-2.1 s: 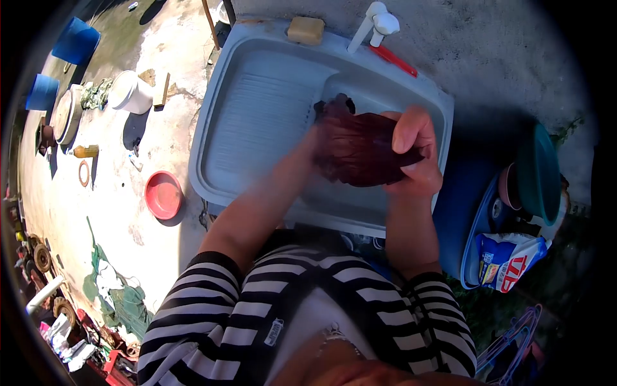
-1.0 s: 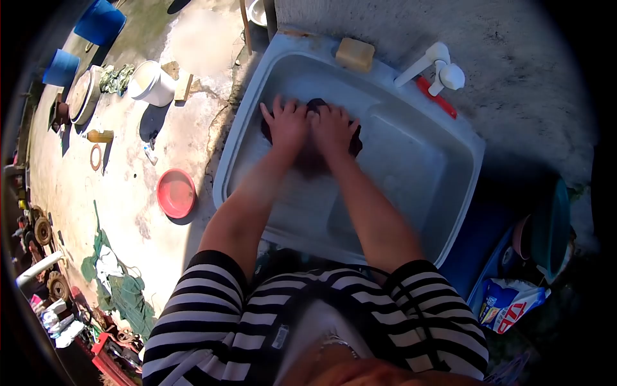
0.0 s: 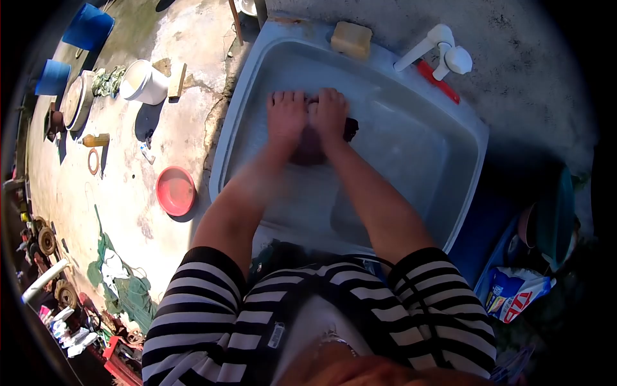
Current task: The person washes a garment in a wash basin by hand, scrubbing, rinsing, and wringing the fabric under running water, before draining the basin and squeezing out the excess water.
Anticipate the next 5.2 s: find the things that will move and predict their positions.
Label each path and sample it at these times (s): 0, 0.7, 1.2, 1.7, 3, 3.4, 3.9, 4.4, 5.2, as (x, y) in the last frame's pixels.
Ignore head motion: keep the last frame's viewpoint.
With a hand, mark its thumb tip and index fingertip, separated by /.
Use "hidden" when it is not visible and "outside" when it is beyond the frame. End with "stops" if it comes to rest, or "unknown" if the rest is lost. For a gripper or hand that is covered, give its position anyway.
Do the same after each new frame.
dark maroon garment: (310, 133) (304, 148) (303, 139) (305, 135) (315, 152) (322, 170) (410, 185) (396, 167) (399, 163)
left hand: (306, 100)/(299, 99) (299, 131)/(297, 127) (300, 112)/(295, 107) (302, 107)/(299, 103) (312, 132)/(308, 136) (288, 160)/(283, 149) (360, 166)/(358, 154) (359, 183)/(370, 169) (391, 169)/(370, 153)
right hand: (315, 101)/(318, 99) (312, 134)/(311, 130) (313, 115)/(313, 106) (318, 102)/(321, 94) (320, 136)/(319, 130) (354, 185)/(363, 173) (461, 211)/(465, 203) (406, 177)/(416, 163) (396, 194)/(402, 178)

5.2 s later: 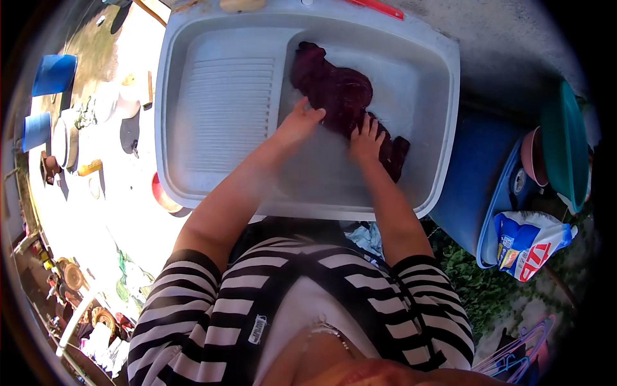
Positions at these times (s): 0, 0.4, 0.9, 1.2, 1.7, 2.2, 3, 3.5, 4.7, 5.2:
dark maroon garment: (345, 101) (334, 101) (241, 111) (220, 119) (220, 101) (217, 92) (221, 119) (220, 116) (219, 116) (209, 135)
left hand: (322, 109)/(303, 99) (308, 125)/(307, 132) (210, 98)/(222, 94) (210, 113)/(207, 110) (206, 72)/(203, 73) (201, 63)/(198, 64) (218, 121)/(213, 121) (217, 127)/(211, 124) (225, 126)/(221, 129) (221, 134)/(220, 135)
right hand: (358, 139)/(361, 119) (352, 136)/(351, 114) (284, 96)/(274, 75) (231, 110)/(233, 102) (217, 74)/(219, 66) (212, 62)/(217, 60) (220, 122)/(223, 120) (227, 129)/(226, 123) (229, 130)/(232, 125) (226, 136)/(227, 130)

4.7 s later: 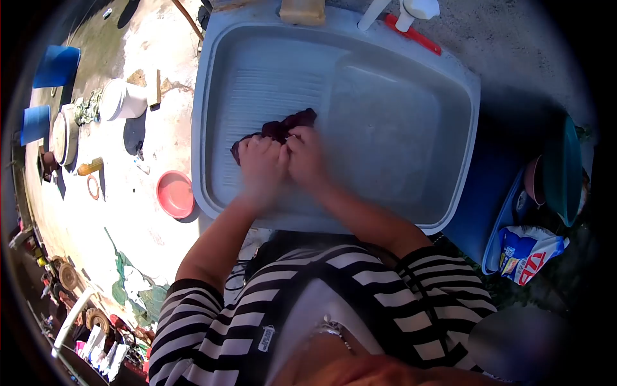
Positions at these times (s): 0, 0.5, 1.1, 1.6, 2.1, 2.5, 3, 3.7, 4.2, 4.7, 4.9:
dark maroon garment: (276, 134) (265, 154) (263, 152) (277, 149) (300, 146) stops
left hand: (284, 146)/(278, 149) (280, 154)/(276, 155) (274, 163)/(272, 160) (276, 128)/(274, 130) stops
right hand: (285, 150)/(288, 144) (284, 157)/(285, 150) (283, 165)/(284, 160) (283, 133)/(280, 125) (385, 141)/(385, 138) (385, 141)/(384, 137) (383, 131)/(384, 128) (409, 146)/(409, 143) (343, 121)/(344, 112) (402, 134)/(412, 126) (386, 116)/(397, 108)

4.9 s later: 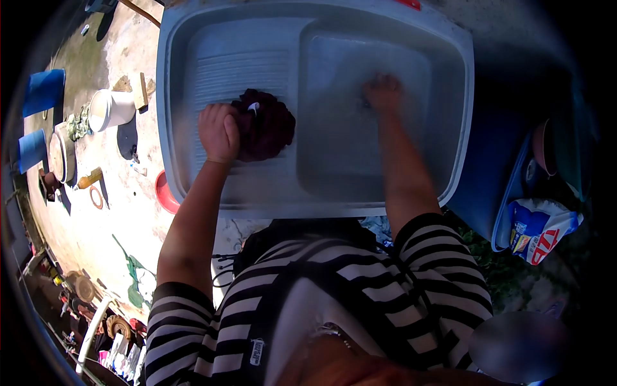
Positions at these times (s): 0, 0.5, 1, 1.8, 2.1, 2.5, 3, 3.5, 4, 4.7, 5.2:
dark maroon garment: (263, 125) (263, 125) (264, 124) (248, 139) (191, 196) outside outside (372, 320) (228, 352) (140, 374) outside
left hand: (233, 115)/(235, 114) (233, 115)/(233, 113) (234, 114)/(234, 112) (219, 150)/(213, 140) (119, 188)/(124, 169) unknown
right hand: (369, 83)/(380, 74) (365, 105)/(365, 99) (398, 96)/(403, 97) (316, 149)/(312, 138) (305, 189)/(306, 166) (223, 241)/(245, 185) (486, 379)/(534, 327) outside/(487, 354) outside/(171, 368) unknown

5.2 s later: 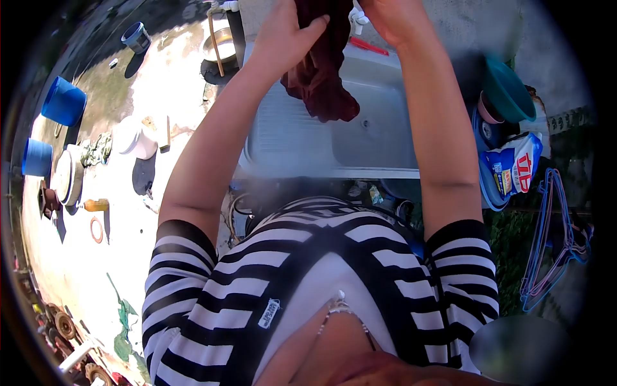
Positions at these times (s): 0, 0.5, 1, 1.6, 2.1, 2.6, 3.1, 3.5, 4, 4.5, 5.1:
dark maroon garment: (323, 60) (272, 118) (282, 118) (279, 119) (278, 120) (279, 120) (285, 116) stops
left hand: (327, 14)/(313, 1) (280, 107)/(281, 98) (304, 96)/(307, 87) (311, 98)/(310, 89) (311, 99)/(309, 90) (311, 99)/(310, 90) (298, 87)/(299, 75) (240, 199)/(242, 199) (246, 235)/(245, 239) (253, 236)/(252, 235) (245, 273)/(248, 271)
right hand: outside (385, 141)/(384, 140) (373, 150)/(375, 150) (354, 141)/(352, 145) (358, 139)/(360, 138) (366, 144)/(372, 137) (397, 116)/(396, 111) (408, 204)/(405, 204) (374, 210)/(371, 208) (367, 210)/(365, 211) (350, 201)/(350, 201)

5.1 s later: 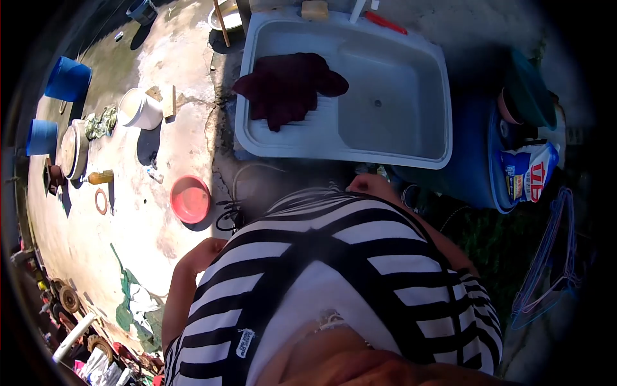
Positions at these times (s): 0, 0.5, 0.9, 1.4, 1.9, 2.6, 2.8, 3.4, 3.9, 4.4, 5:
left hand: (234, 258)/(238, 255) (197, 220)/(197, 225) (300, 88)/(301, 55) (309, 83)/(303, 60) stops
right hand: (349, 190)/(349, 190) (369, 132)/(364, 136) (395, 138)/(395, 136) (365, 114)/(367, 118) (366, 123)/(367, 123) (373, 133)/(370, 134) (398, 107)/(400, 108) (398, 103)/(400, 102) (398, 125)/(398, 127) (365, 129)/(363, 130) (361, 124)/(360, 125)

